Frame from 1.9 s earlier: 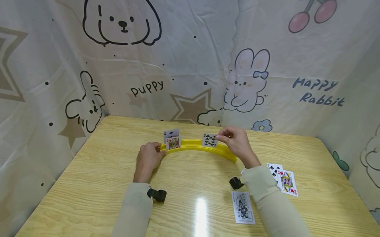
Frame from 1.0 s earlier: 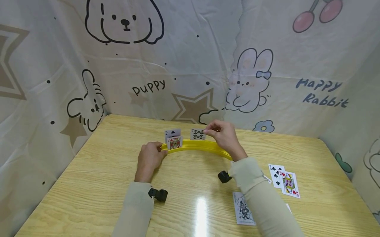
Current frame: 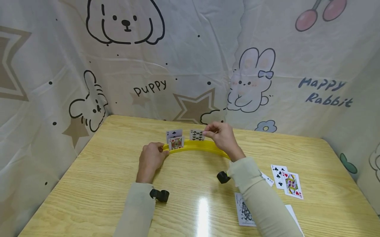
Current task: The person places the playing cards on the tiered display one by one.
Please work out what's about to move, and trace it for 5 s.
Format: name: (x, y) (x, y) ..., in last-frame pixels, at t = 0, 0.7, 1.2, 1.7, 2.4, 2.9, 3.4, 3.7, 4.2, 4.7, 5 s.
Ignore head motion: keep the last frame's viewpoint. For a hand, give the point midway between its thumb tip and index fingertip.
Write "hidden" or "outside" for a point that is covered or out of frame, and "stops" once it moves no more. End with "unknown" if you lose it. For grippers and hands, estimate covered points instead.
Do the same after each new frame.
right hand: (203, 132) (203, 131) (211, 134) (221, 142) (231, 155) (236, 162) (243, 173) (245, 180) (246, 192) (245, 196) (244, 197)

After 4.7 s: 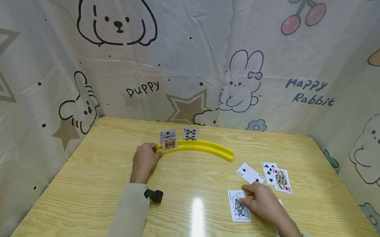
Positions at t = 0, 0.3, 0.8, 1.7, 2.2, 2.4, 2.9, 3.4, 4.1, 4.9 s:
joker playing card: (239, 205) (239, 206) (239, 205) (233, 197) (228, 186) (225, 180) (220, 172) (216, 165) (209, 158) (201, 151)
right hand: (237, 192) (237, 194) (239, 193) (237, 185) (234, 177) (232, 173) (228, 167) (224, 161) (216, 154) (208, 148)

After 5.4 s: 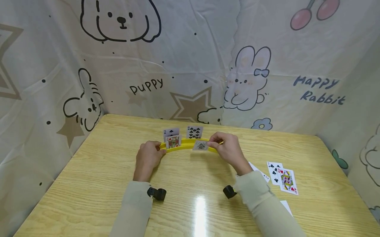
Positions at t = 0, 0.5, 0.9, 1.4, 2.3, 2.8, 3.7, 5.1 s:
joker playing card: (201, 145) (198, 144) (196, 141) stops
right hand: (207, 142) (204, 140) (202, 138) (201, 138) (199, 139) (199, 138) (212, 142) (239, 157)

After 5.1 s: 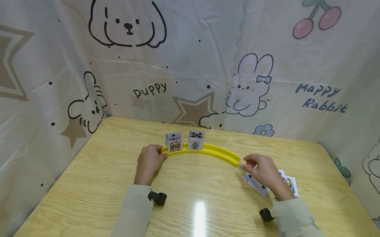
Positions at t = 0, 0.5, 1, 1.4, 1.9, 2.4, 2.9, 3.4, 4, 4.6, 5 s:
two of spades playing card: (255, 184) (255, 184) (255, 184) (255, 184) (256, 182) (257, 185) (257, 183) (255, 181) (248, 173) (241, 164) (237, 157)
right hand: (240, 162) (244, 164) (248, 168) (248, 170) (248, 170) (250, 172) (251, 170) (250, 168) (249, 163) (245, 156) (243, 150)

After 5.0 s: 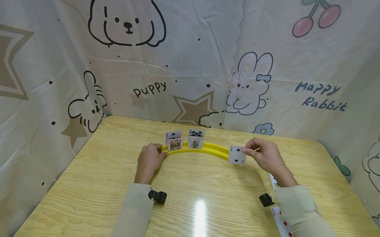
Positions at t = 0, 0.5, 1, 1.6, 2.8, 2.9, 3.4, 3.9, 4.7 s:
two of spades playing card: (237, 155) (230, 148) (223, 141) (219, 137) stops
right hand: (242, 149) (237, 143) (230, 137) (225, 133) (223, 134) (223, 135) (223, 137) (226, 139) (244, 154)

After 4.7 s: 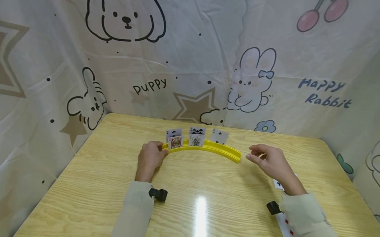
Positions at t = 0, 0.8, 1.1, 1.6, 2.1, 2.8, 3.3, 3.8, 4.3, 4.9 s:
three of diamonds playing card: (285, 224) (285, 224) (285, 224) (285, 224) (285, 224) (287, 223) (285, 222) (281, 214) (271, 200) (261, 185)
right hand: (246, 152) (264, 177) (270, 186) (275, 197) (279, 204) (280, 207) (282, 204) (281, 198) (276, 189) (267, 177)

